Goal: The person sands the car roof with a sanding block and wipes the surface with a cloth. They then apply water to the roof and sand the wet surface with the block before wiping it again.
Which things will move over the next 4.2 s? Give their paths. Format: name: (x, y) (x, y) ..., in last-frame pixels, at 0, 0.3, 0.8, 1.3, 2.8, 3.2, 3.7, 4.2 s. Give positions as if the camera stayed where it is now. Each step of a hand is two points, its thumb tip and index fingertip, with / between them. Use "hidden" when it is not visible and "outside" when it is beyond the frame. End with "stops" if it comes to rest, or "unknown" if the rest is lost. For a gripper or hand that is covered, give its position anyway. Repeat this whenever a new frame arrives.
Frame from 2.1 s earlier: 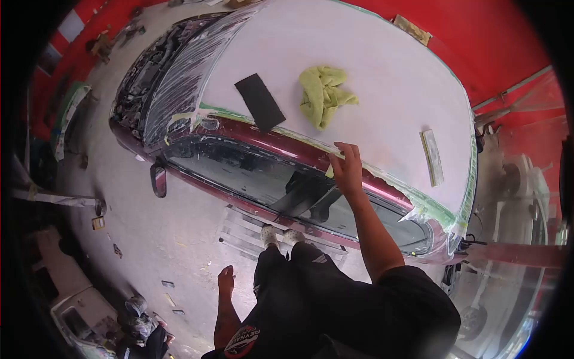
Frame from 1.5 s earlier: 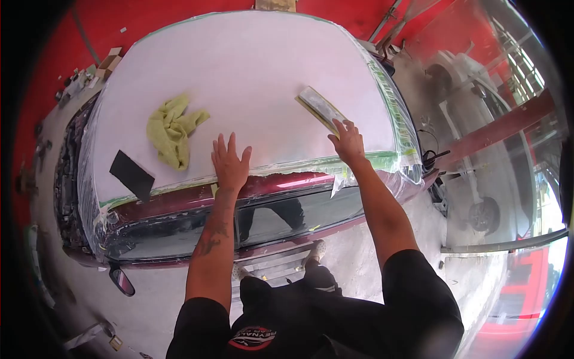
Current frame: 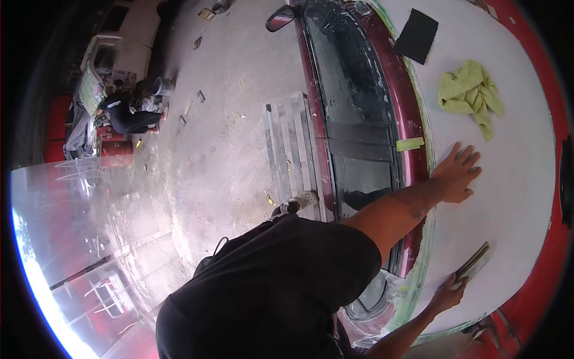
sanding block with sandpaper: (472, 265) (471, 268) (472, 266) (486, 269) (489, 301) (478, 295) (485, 277) (489, 267)
right hand: (455, 275)/(469, 275) (458, 277)/(470, 275) (456, 273)/(469, 273) (472, 276)/(481, 277) (464, 300)/(475, 300) (437, 294)/(452, 291) (440, 278)/(457, 273) (440, 269)/(459, 262)

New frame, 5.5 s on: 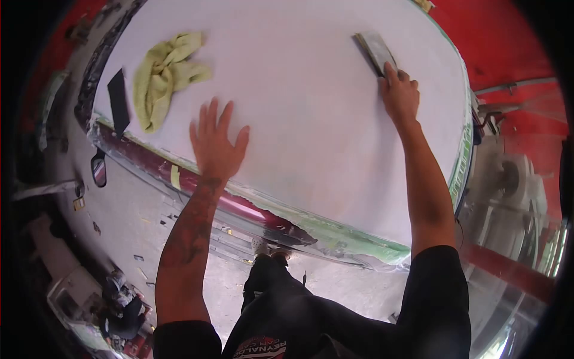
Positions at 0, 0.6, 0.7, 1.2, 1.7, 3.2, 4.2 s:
sanding block with sandpaper: (377, 55) (372, 50) (357, 77) (371, 72) (379, 64) (371, 50) (387, 65)
right hand: (384, 81)/(388, 66) (379, 74)/(383, 58) (366, 106)/(370, 86) (374, 98)/(383, 81) (384, 85)/(388, 69) (380, 68)/(381, 55) (388, 95)/(391, 78)

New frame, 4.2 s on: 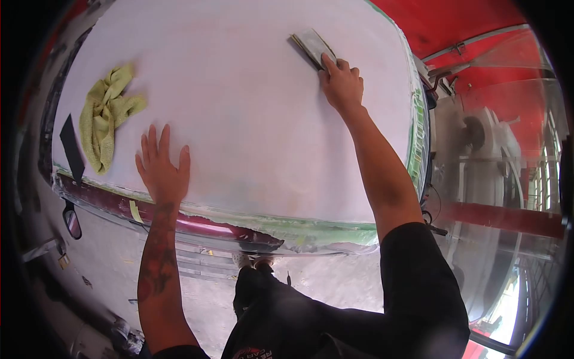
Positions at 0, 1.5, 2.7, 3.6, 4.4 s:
sanding block with sandpaper: (315, 50) (343, 139) (293, 58) (275, 149) (280, 56)
right hand: (322, 80)/(322, 62) (354, 166)/(354, 146) (303, 93)/(302, 73) (298, 180)/(287, 159) (294, 90)/(292, 70)

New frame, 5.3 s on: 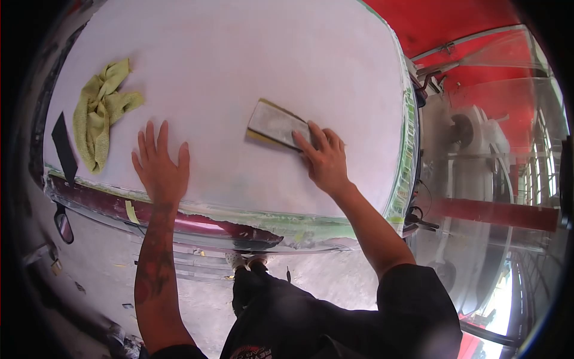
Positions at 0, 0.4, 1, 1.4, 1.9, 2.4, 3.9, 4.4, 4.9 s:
sanding block with sandpaper: (280, 127) (295, 166) (319, 167) (347, 97) (352, 76) (347, 68) (289, 129) (273, 166) (273, 169)
right hand: (307, 148)/(297, 128) (316, 187)/(308, 168) (335, 189)/(331, 170) (352, 131)/(356, 113) (354, 104)/(358, 88) (350, 100)/(353, 84) (307, 158)/(300, 135) (299, 184)/(287, 163) (297, 189)/(285, 171)

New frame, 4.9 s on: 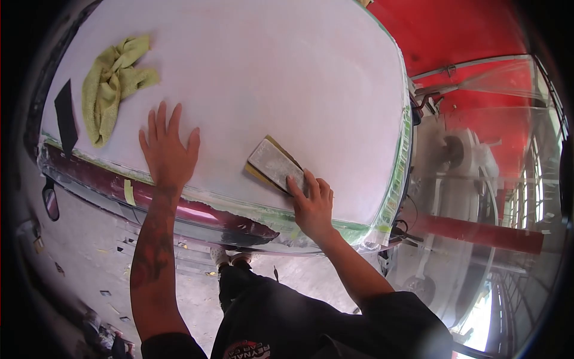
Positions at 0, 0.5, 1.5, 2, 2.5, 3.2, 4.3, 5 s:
sanding block with sandpaper: (277, 166) (279, 156) (293, 100) (301, 69) (311, 61) (312, 135) (334, 140) (314, 146)
right hand: (298, 188)/(290, 169) (297, 182)/(291, 161) (304, 138)/(302, 115) (309, 105)/(310, 84) (317, 93)/(318, 74) (324, 169)/(324, 147) (336, 172)/(342, 153) (324, 165)/(326, 145)

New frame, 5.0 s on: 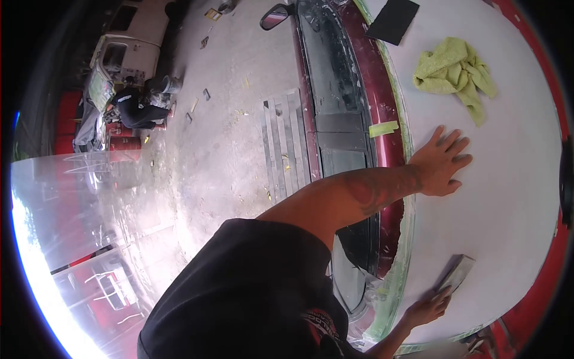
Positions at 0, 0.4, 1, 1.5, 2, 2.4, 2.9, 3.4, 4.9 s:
sanding block with sandpaper: (454, 276) (461, 260) (446, 264) (444, 259) (454, 254) (509, 239) (512, 241) (514, 230) (467, 289)
right hand: (441, 290)/(456, 285) (444, 278)/(460, 270) (438, 280)/(453, 271) (429, 280)/(446, 268) (433, 278)/(451, 268) (488, 258)/(502, 250) (491, 260)/(504, 251) (494, 250)/(507, 242) (446, 304)/(460, 300)

